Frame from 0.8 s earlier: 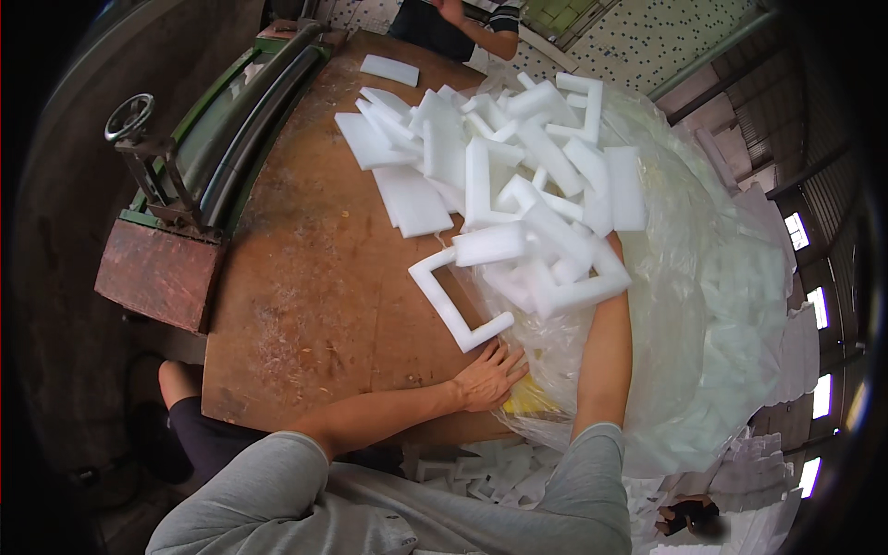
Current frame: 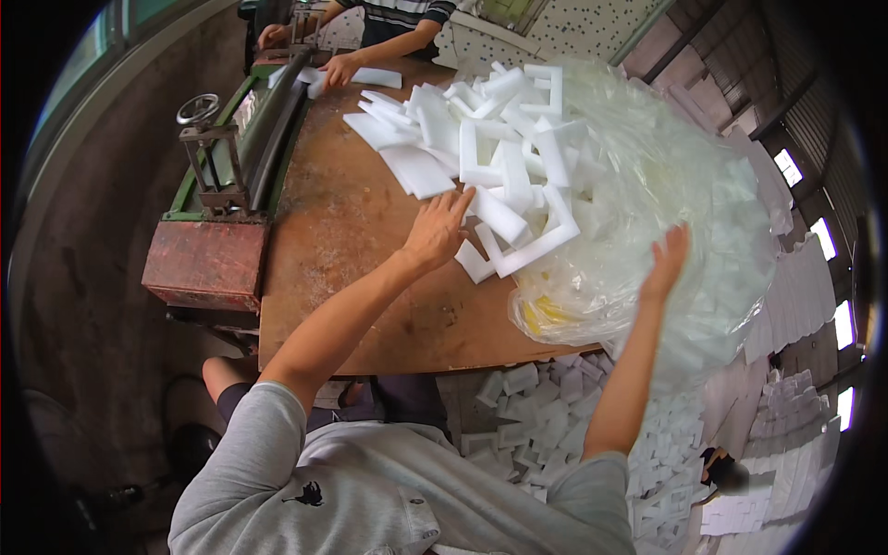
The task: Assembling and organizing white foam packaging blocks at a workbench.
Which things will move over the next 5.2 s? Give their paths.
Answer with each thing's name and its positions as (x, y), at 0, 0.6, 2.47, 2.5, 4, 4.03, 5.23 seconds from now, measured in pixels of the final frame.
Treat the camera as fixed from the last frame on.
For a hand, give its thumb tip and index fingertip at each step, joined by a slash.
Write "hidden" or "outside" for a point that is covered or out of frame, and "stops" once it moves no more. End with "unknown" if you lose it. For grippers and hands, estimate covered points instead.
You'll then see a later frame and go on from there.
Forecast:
white U-shaped foam piece: (498, 215) (380, 201) (334, 285) (334, 287) (281, 305) (259, 305) (148, 243)
flat white rectangular foam sheet: hidden hidden (358, 123) (360, 122) (347, 207) (331, 234) (308, 308)
white U-shaped foam piece: (537, 250) (536, 228) (551, 228) stops
left hand: (460, 233)/(468, 189) (338, 246)/(343, 213) (299, 323)/(258, 286) (299, 325)/(259, 288) (235, 340)/(223, 326) (215, 344)/(202, 332) (118, 285)/(109, 275)
right hand: (663, 232)/(678, 221) (528, 252)/(551, 225) (377, 149)/(369, 105) (381, 147)/(376, 103) (381, 258)/(386, 229) (375, 279)/(375, 252) (353, 285)/(342, 255)

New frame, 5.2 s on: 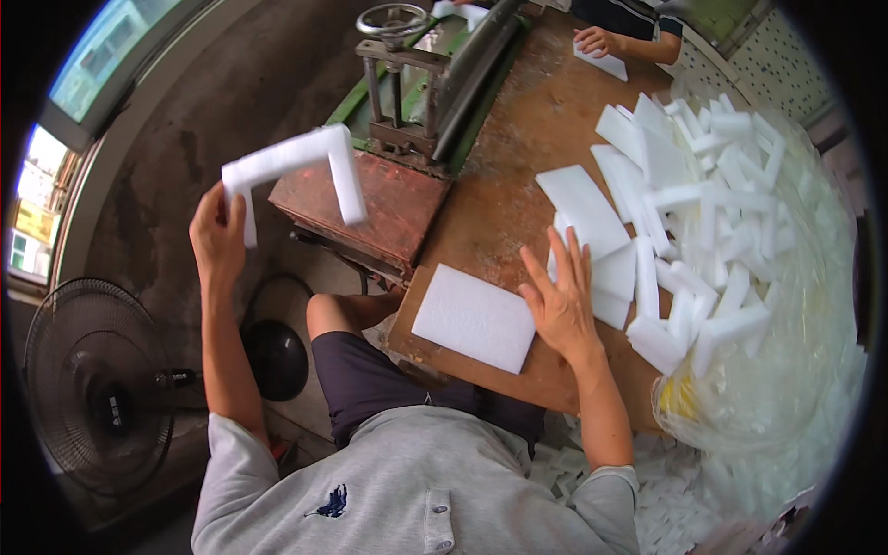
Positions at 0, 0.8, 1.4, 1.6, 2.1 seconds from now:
white U-shaped foam piece: (289, 154) (389, 87) (523, 113) (562, 135) (498, 251)
left hand: (237, 195)/(228, 181) (345, 81)/(338, 84) (361, 199)/(364, 183) (454, 358)/(469, 327) (445, 253)/(426, 231)
right hand: (524, 287)/(526, 251) (505, 160)/(511, 153) (563, 140)/(575, 150) (602, 185)/(614, 201) (550, 286)/(562, 273)

